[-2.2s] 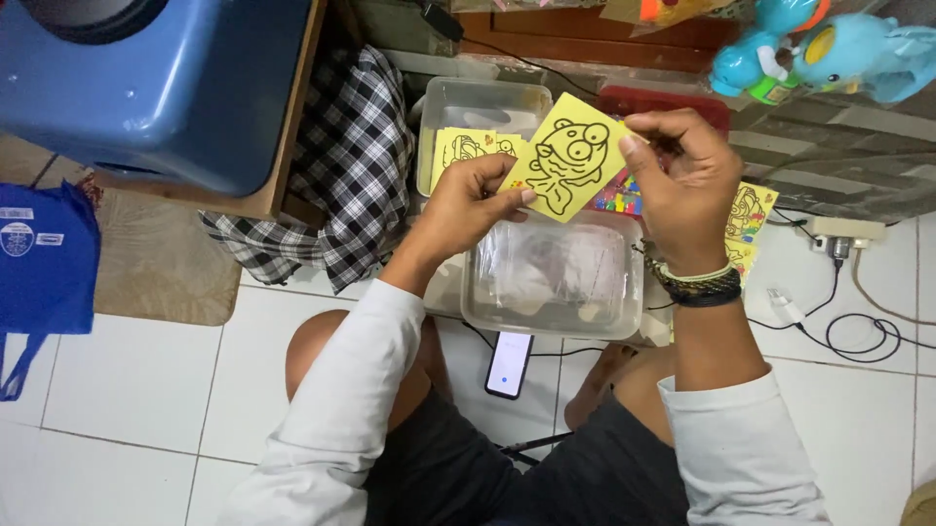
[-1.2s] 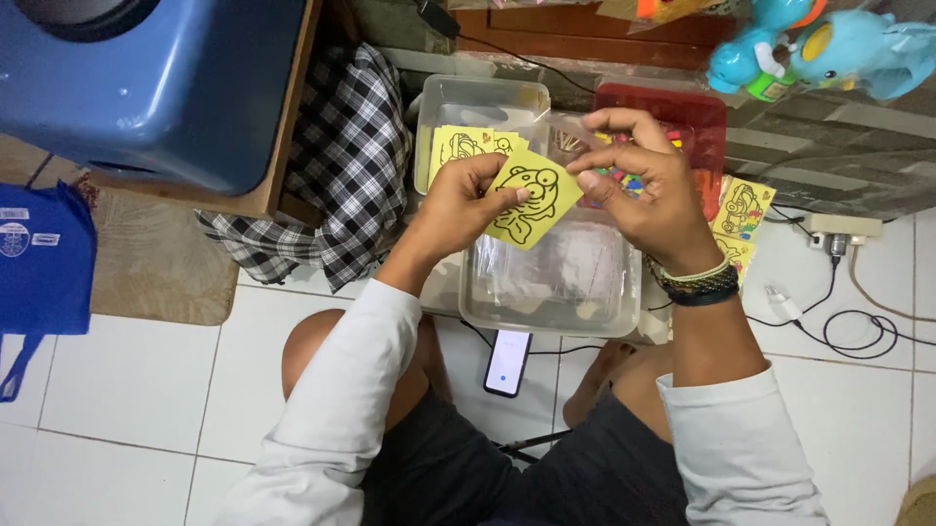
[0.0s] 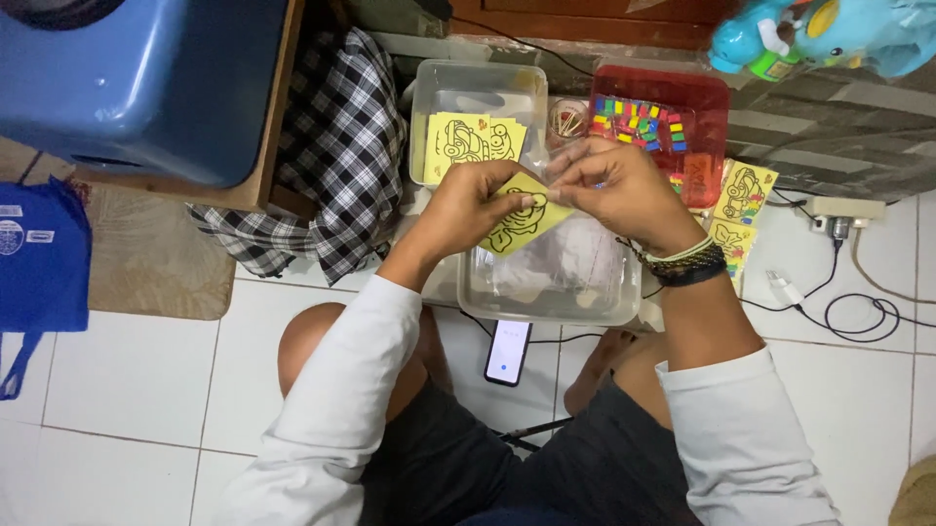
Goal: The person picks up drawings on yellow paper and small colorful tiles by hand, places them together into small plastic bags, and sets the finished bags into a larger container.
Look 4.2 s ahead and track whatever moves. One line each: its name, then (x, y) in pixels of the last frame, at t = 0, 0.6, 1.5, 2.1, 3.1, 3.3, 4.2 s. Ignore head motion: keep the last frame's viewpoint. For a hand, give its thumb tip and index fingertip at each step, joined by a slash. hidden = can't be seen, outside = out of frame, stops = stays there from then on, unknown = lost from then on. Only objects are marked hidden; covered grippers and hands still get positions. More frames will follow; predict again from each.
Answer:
yellow card with fish drawing: (522, 213) (511, 206) (498, 163) (477, 144) (482, 137) (489, 137) (526, 184)
small clear plastic bag: (537, 196) (528, 185) (510, 147) (491, 115) (495, 103) (503, 108) (544, 170)
thin wooden stick: hidden hidden hidden hidden (636, 116) (656, 127) (597, 159)
left hand: (526, 206)/(535, 189) (520, 185)/(523, 170) (477, 176)/(480, 158) (460, 161)/(455, 141) (465, 152)/(463, 135) (472, 153)/(470, 128) (506, 194)/(501, 188)
right hand: (554, 197)/(554, 194) (554, 186)/(551, 173) (607, 118)/(607, 117) (578, 121)/(587, 99) (680, 115)/(683, 115) (690, 128)/(696, 126) (633, 149)/(631, 153)

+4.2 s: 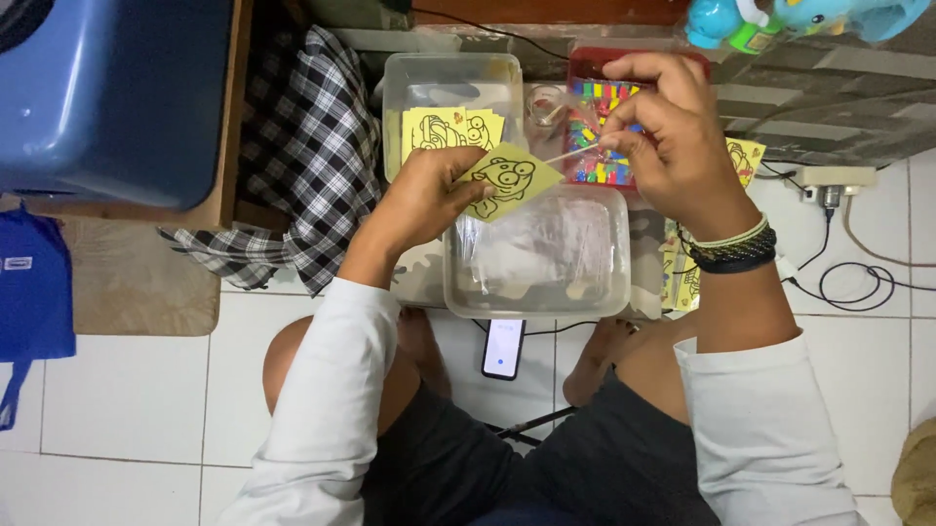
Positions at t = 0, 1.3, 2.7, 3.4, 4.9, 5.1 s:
yellow card with fish drawing: (505, 181) (508, 189) (495, 174) (483, 166) (487, 164) (496, 171)
small clear plastic bag: (522, 165) (523, 159) (514, 151) (504, 136) (510, 136) (519, 144)
thin wooden stick: (575, 152) (526, 146) hidden hidden hidden hidden
small packet of colorful tiles: hidden hidden hidden hidden (652, 81) (625, 89)
left hand: (484, 193)/(478, 187) (505, 184)/(494, 191) (482, 182)/(477, 179) (472, 172)/(472, 164) (475, 169)/(465, 169) (486, 177)/(477, 177)
right hand: (611, 139)/(609, 144) (548, 163)/(540, 135) (591, 118)/(591, 119) (614, 174)/(617, 167) (670, 79)/(700, 39) (645, 84)/(663, 64)

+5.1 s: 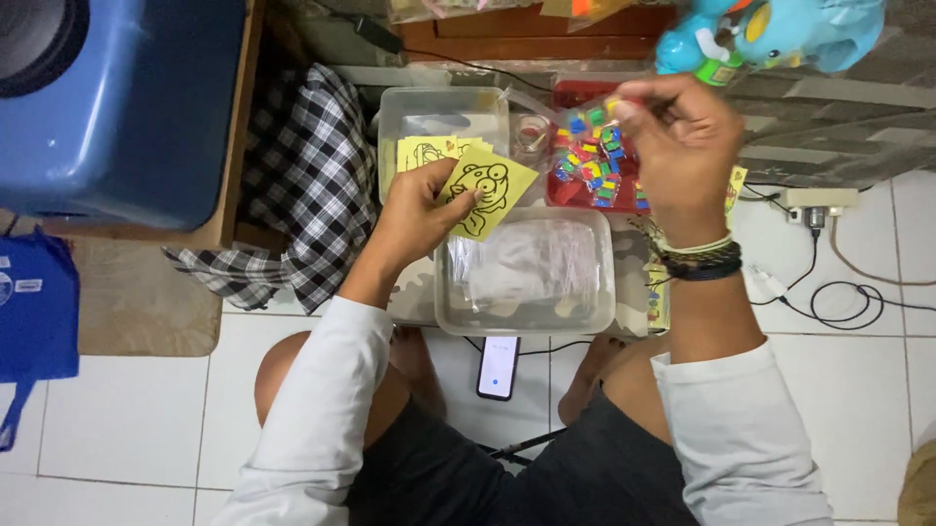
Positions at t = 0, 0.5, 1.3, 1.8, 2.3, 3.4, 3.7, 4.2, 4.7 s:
small packet of colorful tiles: (597, 115) (571, 137) (525, 178) (520, 174) (510, 214) (504, 211) (500, 204) (500, 207) (508, 220)
left hand: (475, 197)/(466, 197) (485, 203)/(480, 200) (492, 202)/(487, 200) (493, 195)/(490, 191) (490, 187)/(487, 186) (478, 169)/(483, 160) (461, 149)/(483, 157) (453, 157)/(438, 110) (491, 183)/(498, 158)
right hand: (614, 111)/(628, 93) (566, 159)/(568, 141) (543, 158)/(545, 145) (539, 150)/(533, 133) (530, 155)/(530, 140) (513, 163)/(521, 162) (520, 140)/(520, 160) (532, 150)/(520, 164) (531, 140)/(524, 156)

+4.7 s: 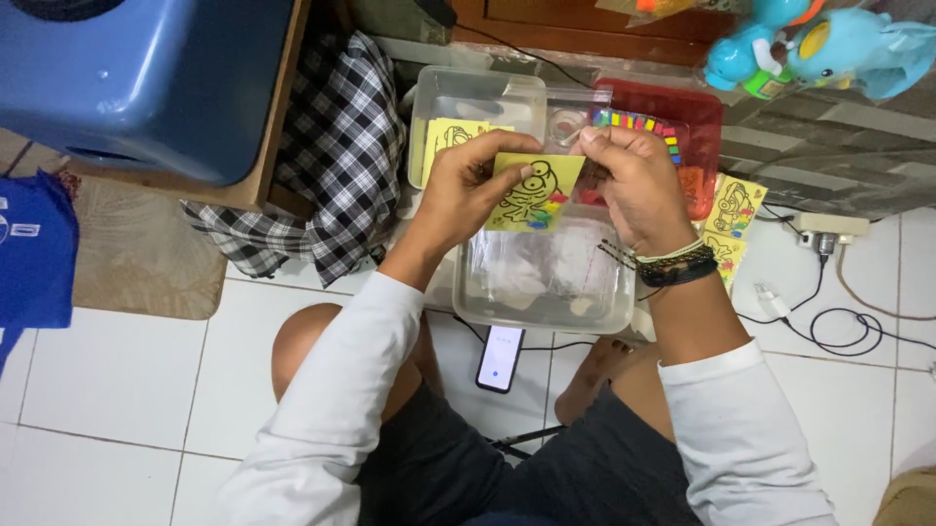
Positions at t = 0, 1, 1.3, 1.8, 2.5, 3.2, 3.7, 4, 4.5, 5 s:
yellow card with fish drawing: (531, 191) (522, 174) (513, 175) (509, 181) (519, 181) (532, 162) (621, 165) (746, 191) (833, 201) (731, 245)
small clear plastic bag: (543, 162) (535, 152) (521, 172) (516, 180) (525, 181) (537, 161) (627, 166) (751, 193) (836, 204) (734, 247)
small packet of colorful tiles: (548, 210) (542, 188) (532, 189) (532, 195) (543, 201) (557, 182) (635, 190) (737, 209) (820, 215) (727, 270)
left hand: (537, 172)/(550, 146) (521, 157)/(529, 134) (516, 157)/(521, 140) (510, 161)/(508, 151) (509, 154)/(513, 130) (510, 143)/(513, 124) (568, 154)/(566, 143) (579, 143)/(569, 150) (434, 132)/(432, 139) (458, 190)/(457, 166)
right hand: (582, 132)/(571, 147) (566, 155)/(573, 129) (565, 159)/(569, 139) (564, 167)/(568, 161) (561, 157)/(571, 143) (590, 151)/(591, 139) (653, 167)/(655, 159) (734, 188)/(745, 183) (811, 224)/(823, 227) (737, 280)/(741, 271)

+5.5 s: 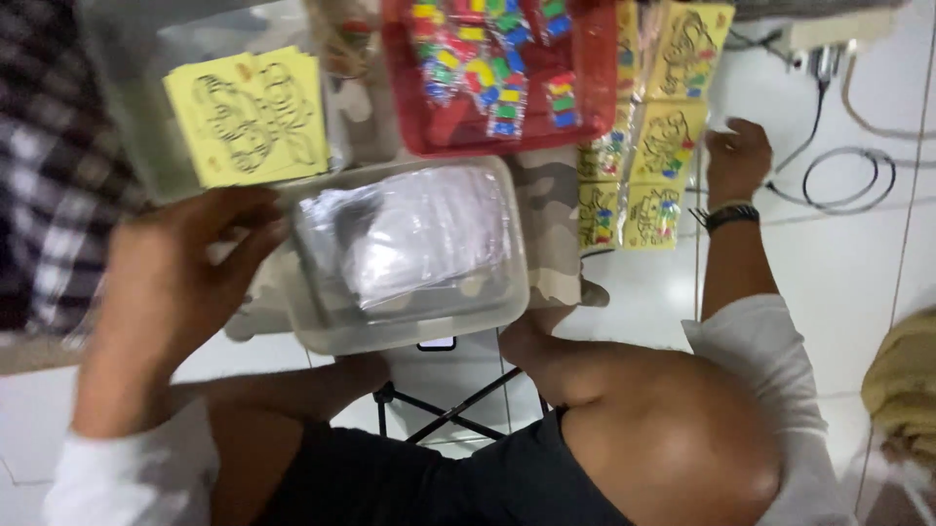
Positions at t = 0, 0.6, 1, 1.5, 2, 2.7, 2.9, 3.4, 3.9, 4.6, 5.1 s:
small clear plastic bag: hidden hidden (435, 225) (438, 220) (422, 219) (406, 242) (410, 228) (362, 196) (371, 213) (387, 206) outside
left hand: (278, 234)/(265, 192) (403, 237)/(401, 186) (406, 231)/(403, 213) (392, 230)/(385, 224) (373, 238)/(374, 237) (383, 256)/(379, 235) (381, 271)/(390, 222) (362, 242)/(350, 218) (363, 245)/(360, 213) (374, 251)/(385, 228) outside
right hand: (711, 136)/(723, 126) (623, 127)/(617, 82) (403, 230)/(395, 220) (454, 190)/(458, 177) (447, 212)/(461, 175) (422, 227)/(407, 144) (408, 211)/(408, 168) (369, 261)/(371, 185) (372, 285)/(357, 229) (398, 218)/(414, 217) (297, 126)/(284, 94)

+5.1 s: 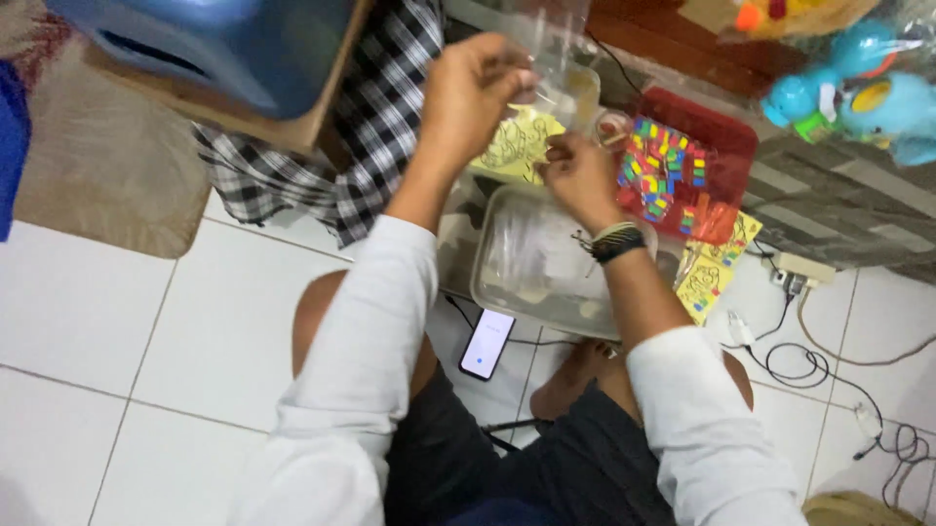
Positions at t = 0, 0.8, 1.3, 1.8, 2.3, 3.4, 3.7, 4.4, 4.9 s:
small clear plastic bag: (547, 51) (525, 53) (577, 109) (623, 175) (643, 183) (663, 175) (659, 170) (646, 185) (631, 203)
yellow card with car drawing: (512, 143) (543, 128) (718, 128) (770, 127) (758, 119) (662, 176) (647, 178) (632, 199) (614, 219)
left hand: (528, 78)/(530, 64) (513, 81)/(506, 80) (576, 150)/(577, 128) (611, 208)/(616, 189) (617, 210)/(627, 190) (622, 201)/(617, 193) (621, 189)/(614, 186) (614, 208)/(608, 206) (594, 224)/(598, 217)
right hand: (549, 166)/(550, 146) (583, 97)/(572, 96) (739, 155)/(799, 116) (817, 145)/(832, 136) (805, 135)/(818, 126) (722, 154)/(739, 149) (708, 164)/(718, 158) (684, 174)/(678, 165) (657, 207)/(660, 207)

